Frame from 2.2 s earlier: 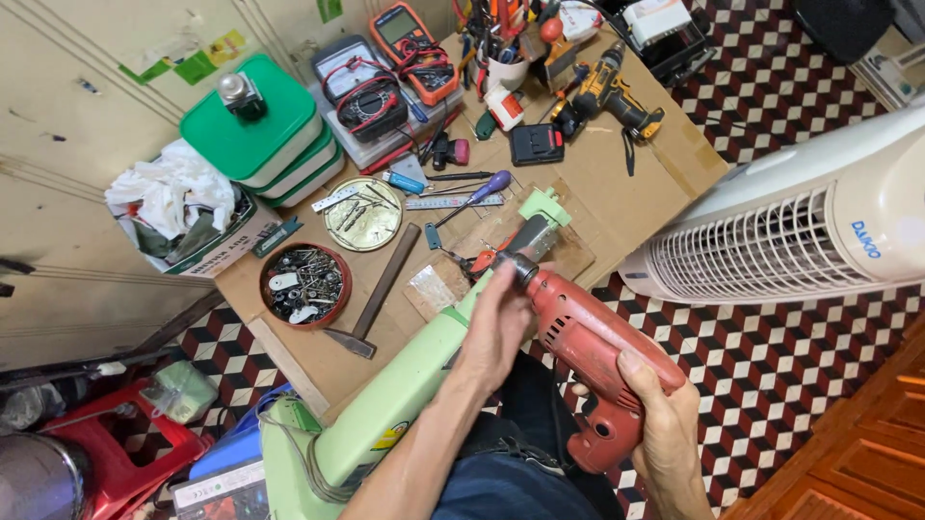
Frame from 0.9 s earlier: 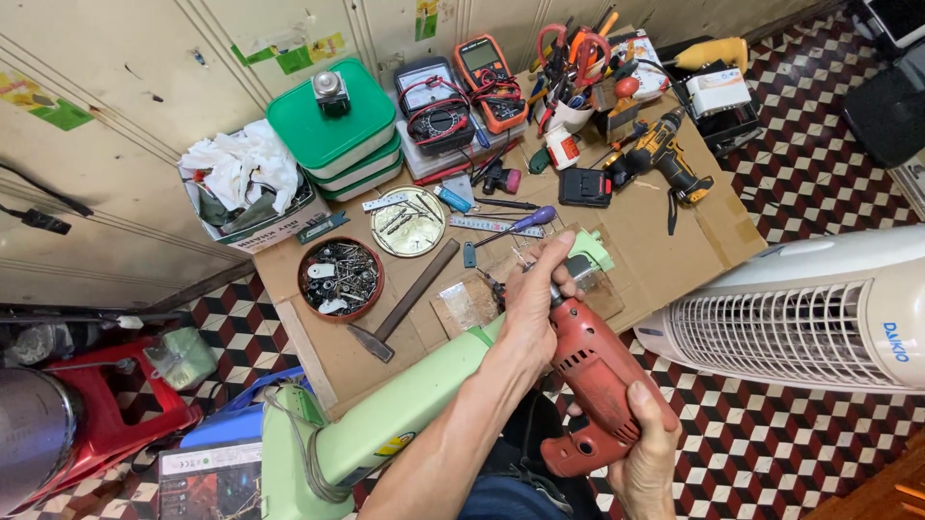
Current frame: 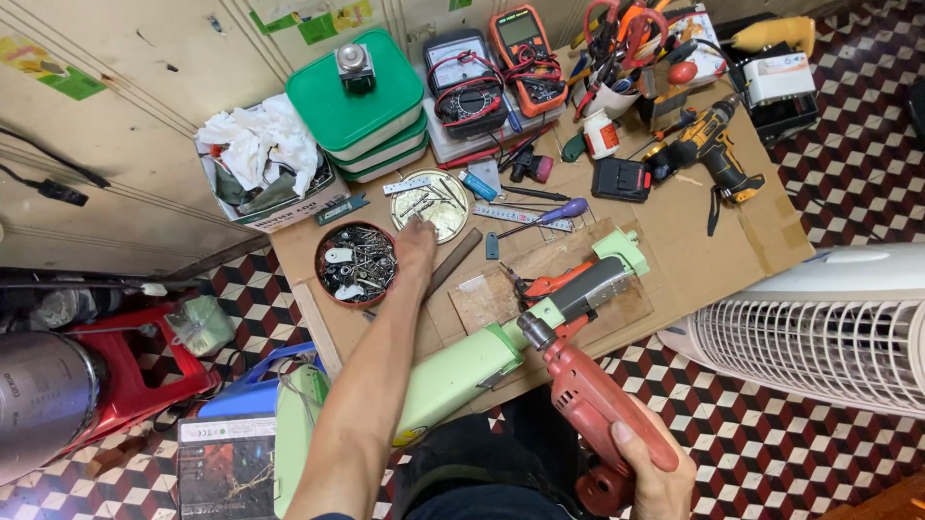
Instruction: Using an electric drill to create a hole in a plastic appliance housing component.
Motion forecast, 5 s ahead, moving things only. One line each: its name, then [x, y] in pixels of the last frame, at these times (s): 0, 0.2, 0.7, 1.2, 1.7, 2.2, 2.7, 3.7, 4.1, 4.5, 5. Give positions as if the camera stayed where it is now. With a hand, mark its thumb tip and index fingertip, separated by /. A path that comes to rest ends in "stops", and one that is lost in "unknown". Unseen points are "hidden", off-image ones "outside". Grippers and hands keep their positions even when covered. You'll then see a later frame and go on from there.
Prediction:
red electric drill: [600, 412] [602, 408] [609, 419] [604, 409] [600, 396] [592, 382] [596, 378] [598, 373] [601, 373] [606, 377] [616, 380]
metal drill bit: hidden hidden hidden hidden hidden hidden hidden [511, 248] [518, 242] [530, 259] [532, 254]
left hand: [429, 225]/[417, 218] [416, 217]/[413, 210] [441, 217]/[433, 218] [447, 252]/[446, 252] [427, 230]/[423, 223] [435, 227]/[420, 209] [440, 209]/[437, 217] [505, 251]/[505, 246] [518, 255]/[533, 245] [520, 244]/[530, 251] [547, 255]/[552, 258]
right hand: [621, 422]/[623, 397] [625, 424]/[624, 401] [635, 438]/[638, 420] [632, 426]/[630, 411] [626, 411]/[624, 397] [619, 397]/[616, 386] [619, 390]/[617, 379] [634, 387]/[607, 358] [644, 392]/[612, 358] [658, 398]/[614, 360] [671, 404]/[622, 361]

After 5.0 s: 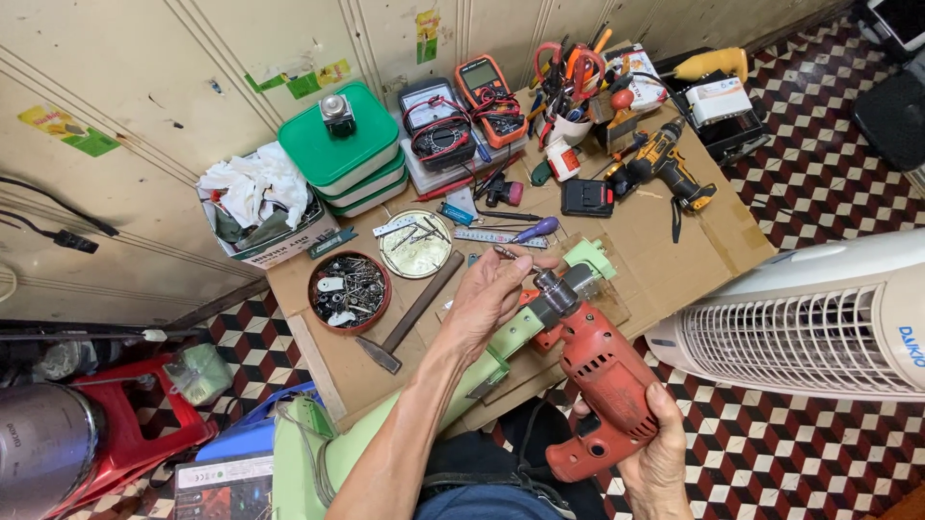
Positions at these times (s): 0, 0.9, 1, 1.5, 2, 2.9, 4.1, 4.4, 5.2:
red electric drill: [604, 373] [636, 390] [637, 392] [611, 374] [617, 382] [620, 380] [636, 390] [628, 387] [629, 377]
metal drill bit: [510, 256] [559, 265] [556, 262] [546, 252] [555, 261] hidden [613, 251] [605, 249] [562, 260]
left hand: [523, 254]/[528, 259] [573, 279]/[579, 273] [573, 278]/[583, 276] [527, 226]/[556, 236] [525, 238]/[556, 252] [562, 242]/[599, 253] [659, 293]/[664, 280] [644, 285]/[645, 269] [517, 268]/[520, 250]
right hand: [655, 386]/[608, 356] [691, 398]/[641, 363] [692, 399]/[640, 362] [671, 388]/[614, 358] [675, 395]/[621, 358] [678, 389]/[624, 358] [692, 384]/[628, 357] [683, 381]/[621, 357] [687, 388]/[639, 362]

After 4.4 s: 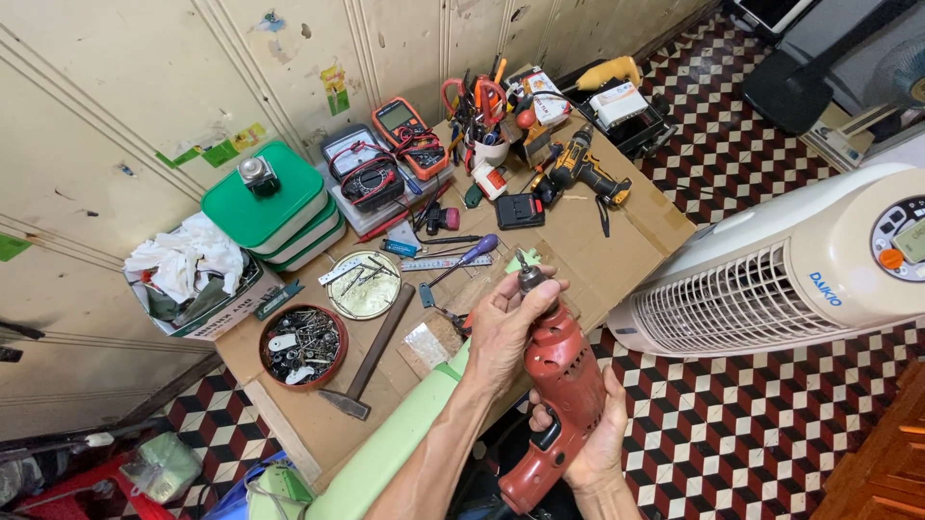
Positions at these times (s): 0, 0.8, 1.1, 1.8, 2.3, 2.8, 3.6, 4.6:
metal drill bit: [520, 260] [488, 278] [474, 281] [486, 286] [480, 293] [462, 295] [472, 287] [467, 315]
left hand: [548, 287]/[552, 272] [449, 294]/[451, 276] [439, 293]/[447, 280] [431, 348]/[428, 346] [408, 334]/[406, 336] [473, 293]/[497, 291] [516, 287]/[517, 297] [400, 332]/[398, 332]
right hand: [612, 366]/[556, 357] [618, 372]/[576, 358] [608, 369]/[567, 357] [619, 375]/[581, 364] [612, 380]/[575, 369] [597, 377]/[562, 367] [601, 386]/[554, 368] [596, 386]/[576, 383]

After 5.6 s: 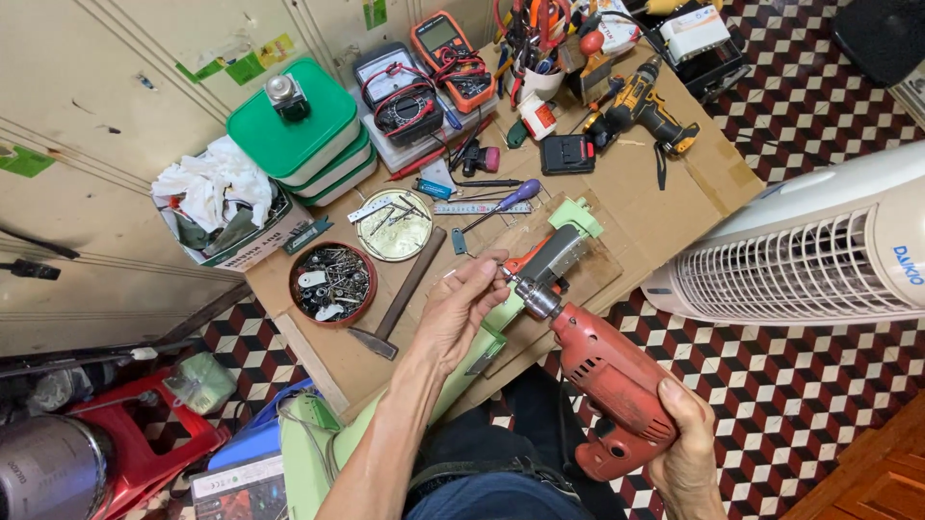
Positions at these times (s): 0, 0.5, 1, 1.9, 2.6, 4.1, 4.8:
red electric drill: [610, 376] [621, 389] [621, 392] [646, 412] [653, 426] [610, 410] [609, 404]
metal drill bit: [506, 272] [511, 279] [514, 285] [562, 293] [582, 304] [542, 313] [543, 310]
left hand: [487, 268]/[504, 257] [491, 268]/[506, 274] [505, 266]/[512, 279] [519, 319]/[507, 292] [541, 305]/[521, 277] [507, 331]/[498, 303] [510, 331]/[502, 300]
right hand: [669, 384]/[633, 361] [680, 396]/[641, 367] [675, 405]/[645, 372] [698, 429]/[663, 400] [706, 447]/[669, 422] [640, 415]/[621, 398] [637, 407]/[617, 394]

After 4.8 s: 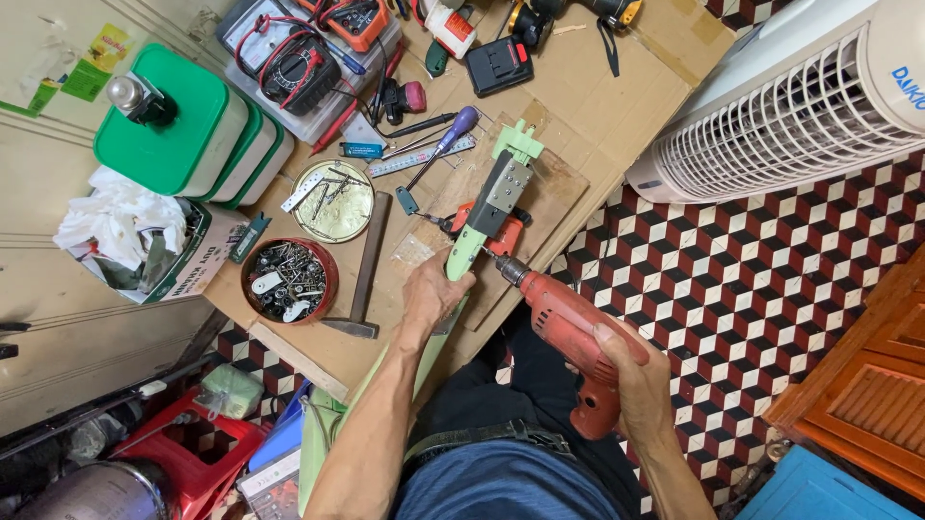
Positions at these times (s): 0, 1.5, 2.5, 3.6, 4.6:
light green plastic fan stand: [431, 344] [399, 347] stops
right hand: [603, 331]/[588, 317] [591, 322]/[581, 308] [592, 321]/[584, 318] [587, 317]/[581, 318] [583, 317]/[583, 310]

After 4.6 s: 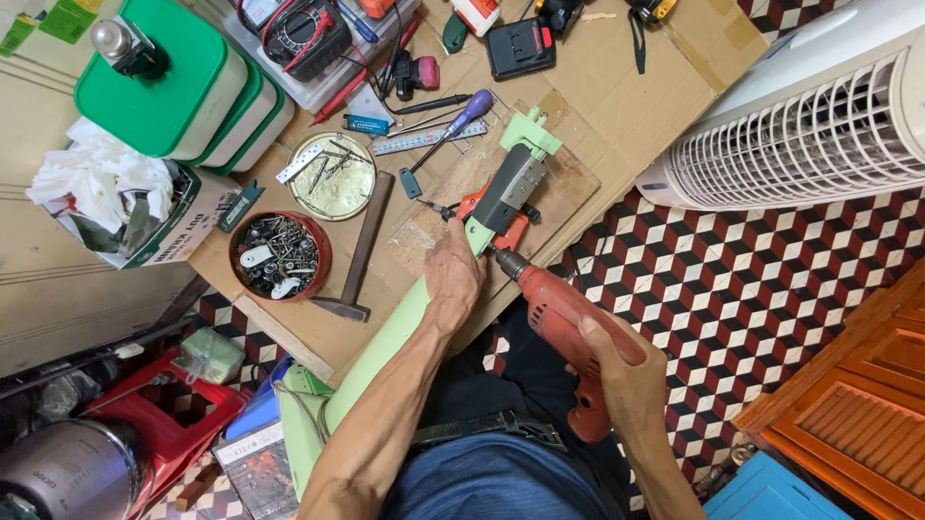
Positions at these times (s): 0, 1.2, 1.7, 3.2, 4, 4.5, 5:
left hand: [482, 259]/[461, 234] [484, 256]/[460, 237] [479, 275]/[468, 260] [484, 265]/[467, 203] [481, 265]/[468, 206] [480, 265]/[466, 207] [486, 273]/[494, 266]
right hand: [589, 326]/[587, 316] [586, 341]/[586, 326] [592, 336]/[594, 319] [562, 355]/[577, 327] [568, 345]/[585, 325] [580, 339]/[592, 318] [589, 337]/[595, 313]

